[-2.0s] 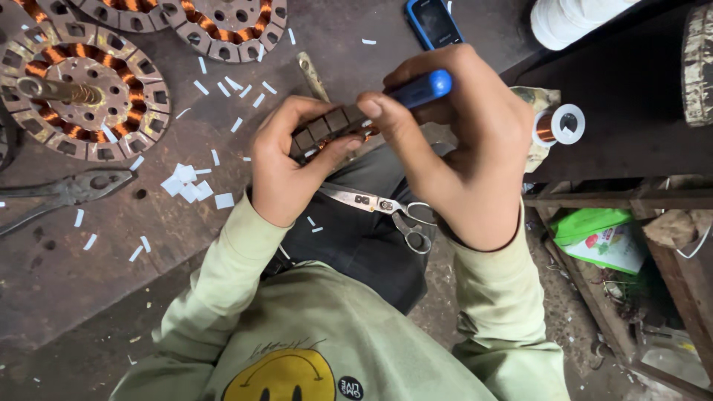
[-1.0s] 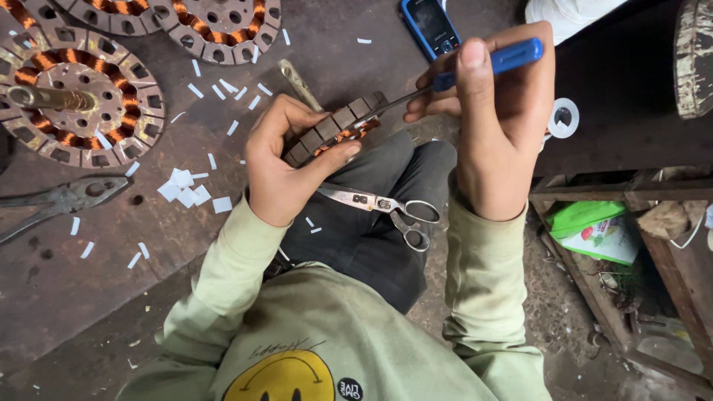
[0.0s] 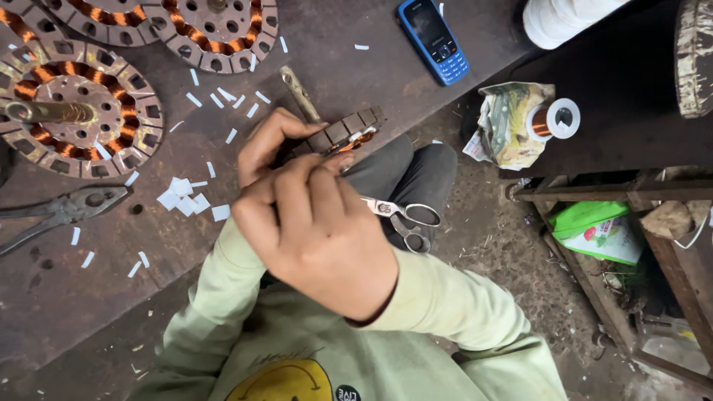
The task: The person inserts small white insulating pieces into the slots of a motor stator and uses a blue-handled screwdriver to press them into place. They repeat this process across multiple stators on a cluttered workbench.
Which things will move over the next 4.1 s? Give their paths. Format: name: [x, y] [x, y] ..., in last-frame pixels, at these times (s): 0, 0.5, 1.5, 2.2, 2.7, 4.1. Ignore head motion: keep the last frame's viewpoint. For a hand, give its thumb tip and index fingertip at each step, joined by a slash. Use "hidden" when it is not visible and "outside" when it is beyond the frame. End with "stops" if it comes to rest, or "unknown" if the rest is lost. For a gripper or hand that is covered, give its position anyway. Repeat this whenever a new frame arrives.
copper-wound motor stator with shaft: [338, 134] [331, 146] [311, 148] [324, 105] [328, 109] [333, 117]
blue-handled screwdriver: [452, 84] [493, 81] [371, 63] stops
small white insulating piece: [222, 212] [222, 212] [222, 212] hidden hidden [348, 137]
left hand: [330, 163]/[315, 148] [341, 166]/[313, 137] [317, 174]/[291, 138] [337, 89]/[303, 64] [350, 112]/[315, 91] [329, 133]/[319, 103]
right hand: [268, 187]/[272, 177] [555, 58]/[528, 59] [401, 73]/[404, 58] [209, 203]/[198, 194] [219, 214]/[216, 198] [369, 152]/[356, 131]

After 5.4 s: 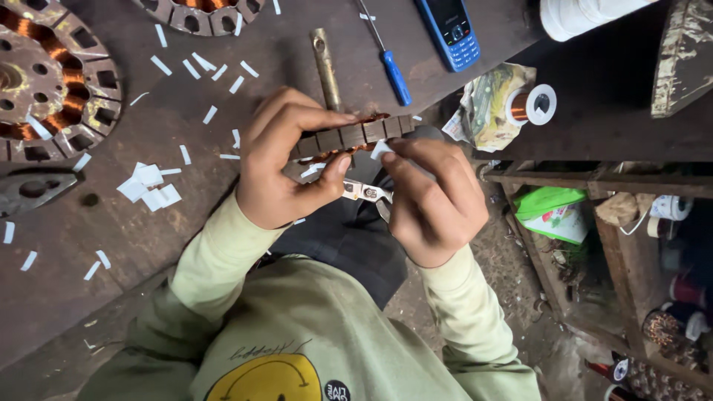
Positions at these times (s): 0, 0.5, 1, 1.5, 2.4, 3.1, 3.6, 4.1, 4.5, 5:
copper-wound motor stator with shaft: [352, 137] [357, 137] [359, 140] [359, 139] [346, 183] [354, 174] [366, 156] [377, 150] [376, 152] [379, 156]
left hand: [345, 154]/[340, 119] [346, 155]/[338, 118] [350, 155]/[344, 118] [356, 155]/[348, 122] [357, 203]/[346, 167] [362, 193]/[361, 155] [385, 170]/[365, 138] [391, 156]/[372, 132] [389, 173]/[372, 131] [394, 170]/[376, 131]
right hand: [397, 166]/[395, 156] [388, 186]/[383, 157] [386, 183]/[382, 159] [383, 180]/[375, 162] [348, 229]/[369, 156] [340, 232]/[378, 146] [340, 216]/[391, 136] [345, 221]/[408, 130] [349, 214]/[410, 129] [350, 220]/[414, 137]

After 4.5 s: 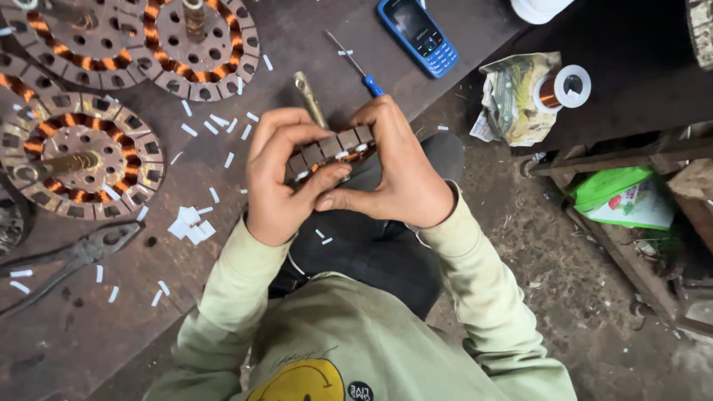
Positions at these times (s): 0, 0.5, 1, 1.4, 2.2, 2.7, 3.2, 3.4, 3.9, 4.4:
copper-wound motor stator with shaft: [331, 151] [333, 153] [331, 154] [330, 164] [328, 179] [323, 165] [315, 155] [313, 159] [311, 152] [321, 148]
blue-handled screwdriver: [367, 78] [367, 78] [367, 78] [367, 78] [367, 78] [367, 78] [367, 78] [367, 78] [367, 78] [448, 145]
left hand: [347, 167]/[322, 135] [350, 164]/[325, 134] [339, 162]/[316, 139] [351, 182]/[323, 139] [342, 206]/[315, 161] [336, 180]/[305, 145] [321, 175]/[299, 141] [309, 185]/[304, 145] [325, 167]/[302, 139] [339, 159]/[316, 132]
right hand: [322, 208]/[354, 126] [324, 213]/[356, 131] [324, 213]/[352, 134] [329, 214]/[353, 136] [326, 234]/[350, 158] [324, 210]/[347, 135] [344, 161]/[341, 125] [341, 164]/[340, 120] [369, 104]/[391, 92] [503, 145]/[504, 113]

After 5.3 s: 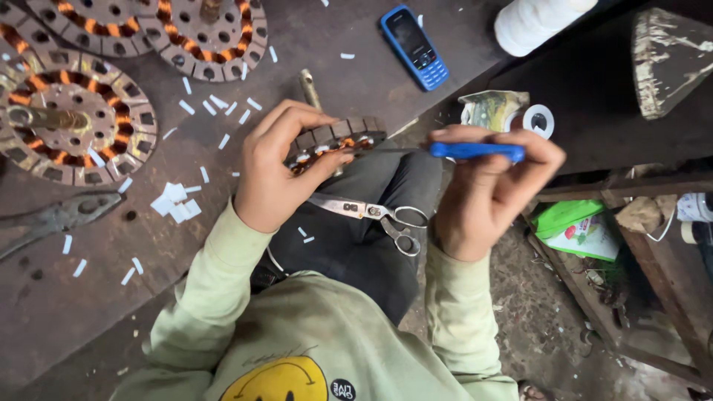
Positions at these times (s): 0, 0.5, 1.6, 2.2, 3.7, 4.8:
copper-wound motor stator with shaft: [335, 139] [341, 113] hidden hidden [347, 161] [339, 191]
blue-handled screwdriver: [437, 149] [479, 186] [625, 115] hidden [455, 139] [354, 269]
left hand: [347, 153]/[328, 123] [348, 104]/[323, 68] [531, 47]/[532, 3] [542, 72]/[542, 33] [359, 180]/[349, 142] [347, 212]/[340, 179]
right hand: [498, 154]/[501, 144] [536, 166]/[526, 144] outside [587, 136]/[576, 121] [493, 133]/[517, 113] [338, 277]/[351, 235]

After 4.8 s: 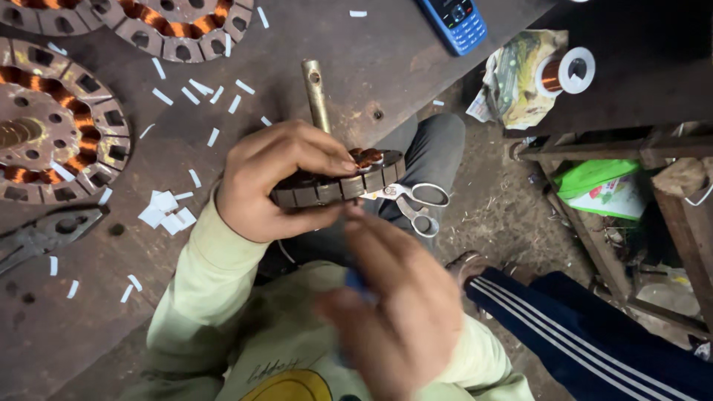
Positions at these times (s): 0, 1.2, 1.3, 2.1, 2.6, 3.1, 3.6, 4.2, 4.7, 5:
copper-wound motor stator with shaft: [338, 180] [338, 174] [339, 172] [330, 174] [335, 173] [315, 163] [326, 151] [317, 162] [320, 163] [318, 171]
blue-handled screwdriver: [356, 276] [425, 248] [427, 235] [260, 237] [561, 78] [371, 15] [346, 43] stops
left hand: [348, 205]/[339, 167] [352, 196]/[334, 161] [354, 194]/[336, 159] [354, 184]/[315, 167] [353, 198]/[330, 153] [333, 185]/[321, 142] [351, 161]/[323, 132] [342, 171]/[317, 140] [343, 174]/[316, 144] [343, 180]/[315, 148]
right hand: [338, 290]/[353, 248] [437, 240]/[474, 226] [450, 248]/[494, 241] [213, 225]/[200, 235] [532, 96]/[555, 94] [370, 33]/[388, 31] [134, 269]/[82, 261] [147, 226]/[100, 214] [106, 251]/[103, 232] [86, 262]/[62, 250]

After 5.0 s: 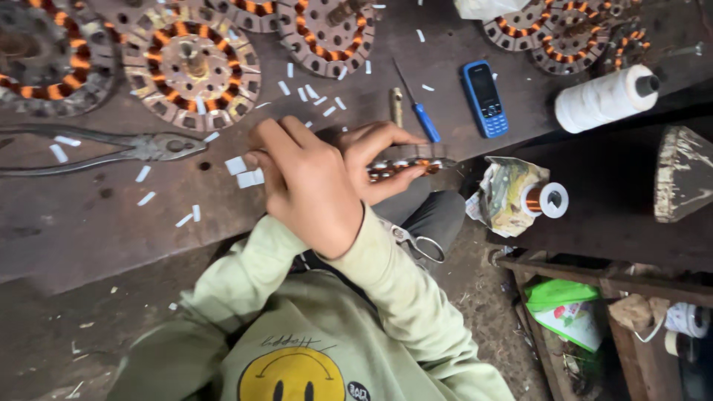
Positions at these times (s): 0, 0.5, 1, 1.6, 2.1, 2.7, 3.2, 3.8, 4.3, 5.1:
copper-wound motor stator with shaft: [407, 159] [406, 158] [406, 156] [410, 158] [417, 158] [424, 159] [407, 183] [411, 190] [418, 192] [364, 95]
small white insulating piece: hidden [426, 182] [424, 171] [423, 169] [432, 167] [440, 166] [430, 180] [420, 195] hidden hidden
left hand: [420, 172]/[414, 141] [407, 176]/[411, 144] [407, 175]/[409, 145] [410, 176]/[412, 145] [418, 176]/[423, 144] [421, 182]/[433, 146] [414, 200]/[411, 167] [408, 212]/[415, 180] [407, 137]/[407, 111] [384, 93]/[380, 69]
right hand: [250, 152]/[252, 134] [437, 200]/[443, 186] [433, 188]/[439, 177] [436, 189]/[438, 173] [432, 206]/[436, 175] [442, 185]/[442, 163] [403, 205]/[443, 164] [415, 210]/[443, 190] [411, 218]/[458, 173] [444, 227]/[476, 195]

